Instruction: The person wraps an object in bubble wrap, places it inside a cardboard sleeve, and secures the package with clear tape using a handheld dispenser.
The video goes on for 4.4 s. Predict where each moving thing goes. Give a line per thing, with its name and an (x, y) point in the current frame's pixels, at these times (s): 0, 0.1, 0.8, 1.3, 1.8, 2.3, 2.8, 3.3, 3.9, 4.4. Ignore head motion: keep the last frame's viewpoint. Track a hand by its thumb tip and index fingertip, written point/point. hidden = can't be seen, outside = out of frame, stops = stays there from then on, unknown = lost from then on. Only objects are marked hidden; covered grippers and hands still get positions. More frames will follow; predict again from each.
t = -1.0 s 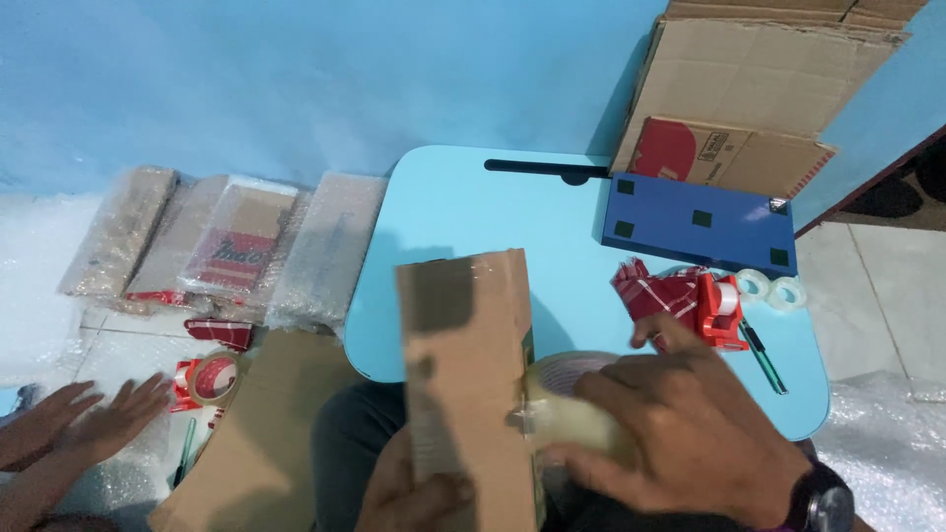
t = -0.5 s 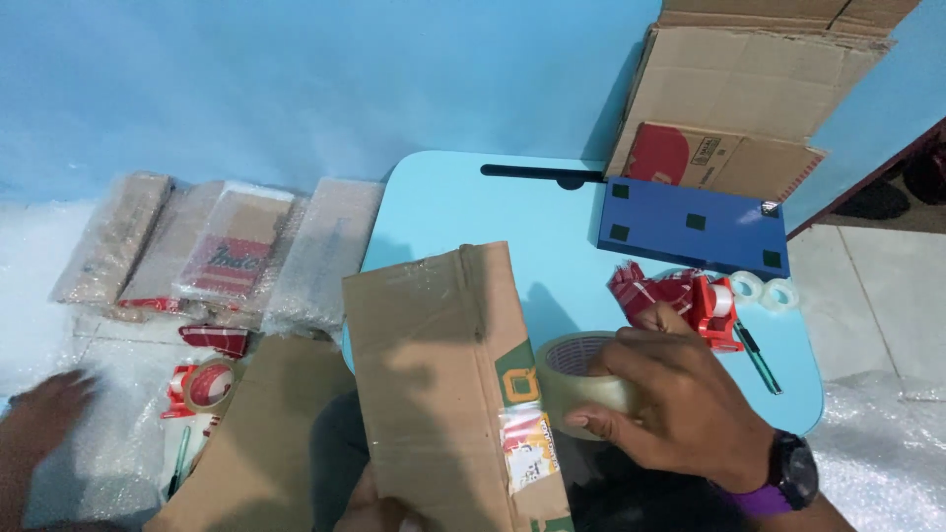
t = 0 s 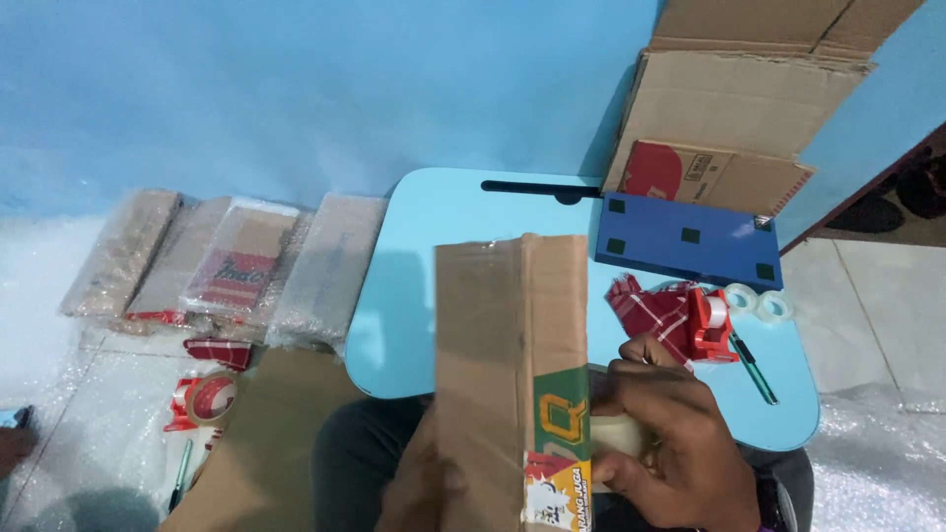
cardboard-wrapped package: (513, 399) (506, 399) (470, 341) (494, 354) (521, 346) (525, 342) (526, 342) (510, 354) (485, 374) (500, 369)
large clear tape roll: (613, 426) (585, 408) (495, 319) (492, 309) (525, 306) (585, 309) (591, 312) (578, 308) (521, 288) (525, 278)
left hand: outside/(474, 445) (488, 485)/(475, 363) (457, 298)/(441, 257) (451, 321)/(457, 275) (505, 386)/(480, 306) (508, 389)/(483, 303) (548, 350)/(536, 287) (531, 354)/(520, 309) (486, 342)/(471, 297) (495, 342)/(486, 317)
right hand: (577, 473)/(592, 420) (560, 462)/(587, 429) (496, 327)/(496, 313) (492, 332)/(489, 273) (564, 326)/(545, 277) (624, 315)/(576, 289) (625, 337)/(569, 301) (624, 322)/(570, 277) (549, 285)/(516, 242) (540, 276)/(522, 247)

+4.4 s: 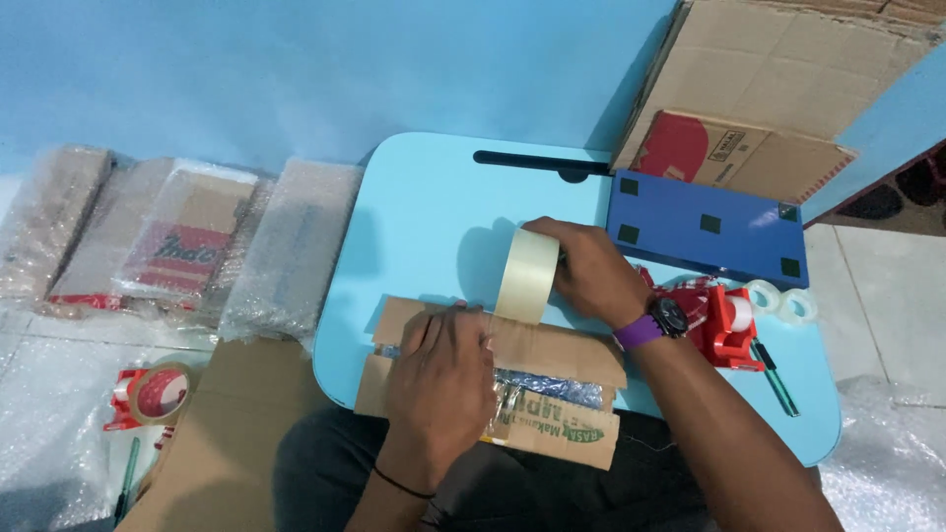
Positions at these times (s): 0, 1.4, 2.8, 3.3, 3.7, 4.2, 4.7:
large clear tape roll: (528, 275) (510, 264) stops
green utility knife: (774, 377) (867, 430) (621, 355) (588, 347) (697, 337) (792, 373) hidden
left hand: (489, 347)/(480, 319) (497, 366)/(482, 284) (501, 397)/(527, 313) (500, 394)/(528, 312) (498, 399)/(521, 294) (504, 400)/(513, 288) (501, 373)/(519, 283)
right hand: (540, 268)/(520, 234) (853, 444)/(873, 434) (653, 389)/(634, 354) (626, 379)/(601, 352) (726, 381)/(717, 345) (801, 409)/(809, 379) (685, 341)/(702, 284)

